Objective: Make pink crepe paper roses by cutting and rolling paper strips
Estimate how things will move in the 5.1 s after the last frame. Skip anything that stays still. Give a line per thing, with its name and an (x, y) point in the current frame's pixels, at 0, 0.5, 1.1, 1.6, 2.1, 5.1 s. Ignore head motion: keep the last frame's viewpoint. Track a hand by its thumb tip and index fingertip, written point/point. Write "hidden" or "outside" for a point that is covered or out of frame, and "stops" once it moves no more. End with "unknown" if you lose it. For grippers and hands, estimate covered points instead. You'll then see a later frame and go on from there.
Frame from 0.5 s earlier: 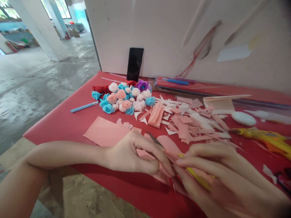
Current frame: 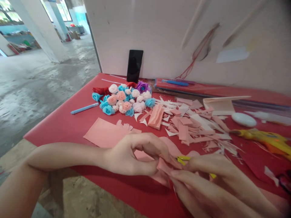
left hand: (161, 168)/(165, 168) (161, 166)/(158, 176) (161, 169)/(157, 175) (161, 167)/(157, 175) (160, 167)/(158, 163) (163, 173)/(166, 158)
right hand: (182, 177)/(172, 175) (187, 178)/(177, 164) (188, 175)/(173, 170) (192, 183)/(172, 175) (179, 172)/(174, 168) (169, 179)/(162, 174)

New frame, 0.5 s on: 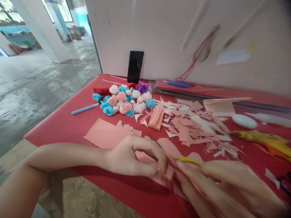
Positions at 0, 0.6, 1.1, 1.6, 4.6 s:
left hand: (161, 167)/(159, 177) (162, 170)/(158, 177) (162, 168)/(158, 176) (160, 169)/(159, 164) (164, 174)/(166, 160)
right hand: (188, 179)/(177, 166) (189, 177)/(173, 172) (193, 184)/(172, 177) (180, 174)/(175, 169) (169, 181)/(163, 175)

